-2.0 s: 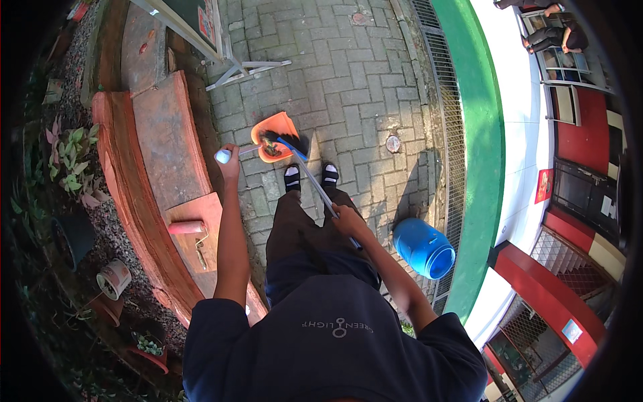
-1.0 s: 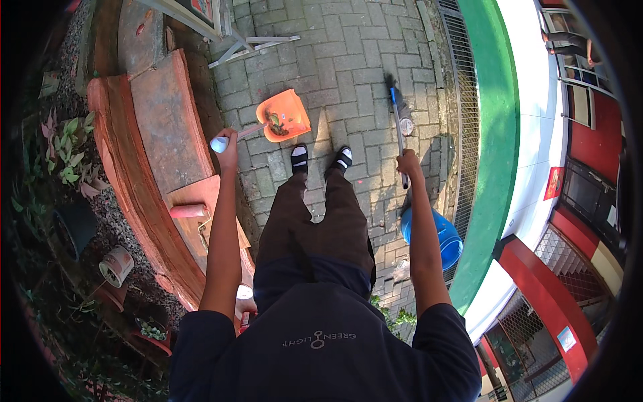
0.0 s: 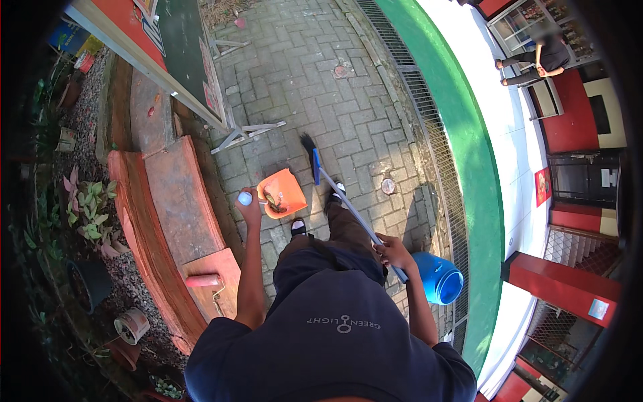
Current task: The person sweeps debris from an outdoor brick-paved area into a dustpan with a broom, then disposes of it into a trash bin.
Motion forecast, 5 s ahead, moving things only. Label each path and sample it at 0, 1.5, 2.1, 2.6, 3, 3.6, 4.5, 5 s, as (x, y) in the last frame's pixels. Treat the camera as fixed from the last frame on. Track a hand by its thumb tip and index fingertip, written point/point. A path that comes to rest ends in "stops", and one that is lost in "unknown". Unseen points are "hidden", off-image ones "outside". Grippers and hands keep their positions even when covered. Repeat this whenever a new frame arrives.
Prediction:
orange long-handled dustpan: (280, 194) (293, 5) outside outside outside outside outside outside
blue broom with black bristles: (340, 194) outside outside outside outside outside outside outside
left hand: (253, 189)/(254, 195) (254, 4)/(250, 7) outside outside outside outside outside outside
right hand: (375, 247)/(374, 234) (379, 3)/(380, 5) outside outside outside outside outside outside

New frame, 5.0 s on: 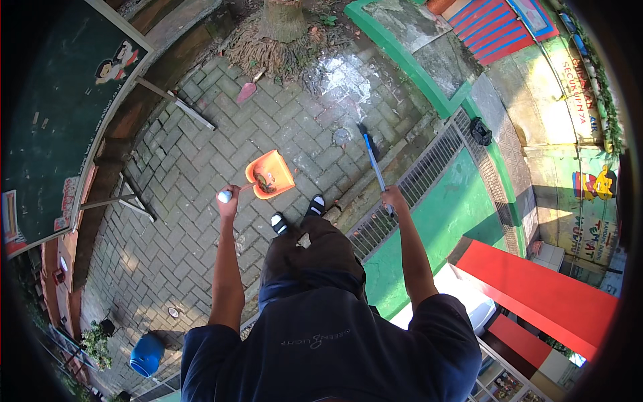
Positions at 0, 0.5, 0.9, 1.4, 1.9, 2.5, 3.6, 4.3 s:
orange long-handled dustpan: (269, 175) (261, 176) (257, 181) (261, 175) (258, 180) (254, 188) (225, 217) (170, 280)
blue broom with black bristles: (375, 164) (302, 194) (313, 202) (357, 159) (293, 198) (353, 213) (274, 224) (197, 186)
left hand: (237, 186)/(235, 193) (239, 184)/(235, 192) (240, 188)/(236, 194) (239, 189)/(234, 196) (240, 187)/(236, 195) (242, 193)/(238, 200) (210, 233)/(210, 241) (181, 323)/(185, 323)
right hand: (383, 195)/(382, 196) (343, 228)/(338, 222) (361, 243)/(355, 229) (373, 196)/(371, 191) (346, 246)/(341, 230) (373, 262)/(375, 249) (322, 259)/(315, 242) (225, 180)/(225, 181)

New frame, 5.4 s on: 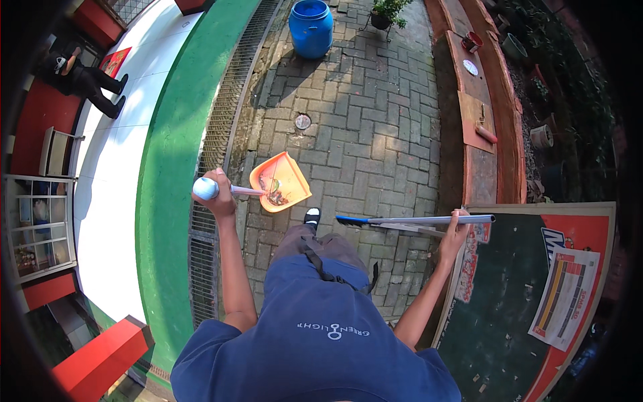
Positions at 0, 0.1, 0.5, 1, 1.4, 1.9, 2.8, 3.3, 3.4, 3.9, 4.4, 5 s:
orange long-handled dustpan: (279, 183) (279, 147) (306, 19) outside outside outside outside outside outside outside outside outside
blue broom with black bristles: (404, 220) (414, 198) (428, 105) (426, 33) (420, 14) outside outside outside outside outside (456, 5) outside
left hand: (217, 167)/(219, 184) (222, 132)/(222, 148) outside/(250, 4) outside outside outside outside outside outside outside outside outside
right hand: (456, 210)/(452, 211) (467, 185)/(462, 188) (474, 88)/(468, 99) (464, 16)/(460, 23) outside/(444, 5) outside outside outside outside outside (491, 10)/(488, 13) outside

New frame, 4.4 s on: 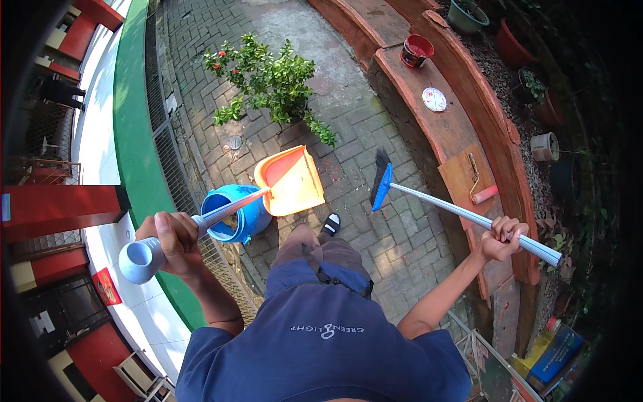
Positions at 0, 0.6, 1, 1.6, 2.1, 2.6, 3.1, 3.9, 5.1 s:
orange long-handled dustpan: (287, 182) (367, 64) (357, 24) outside outside outside outside outside outside
blue broom with black bristles: (442, 204) (451, 47) outside outside outside outside outside outside outside
left hand: (161, 214)/(171, 238) (340, 50)/(335, 67) (332, 9)/(330, 20) outside outside outside outside outside outside/(227, 1)
right hand: (519, 226)/(510, 234) (501, 33)/(501, 45) outside outside outside outside outside outside outside

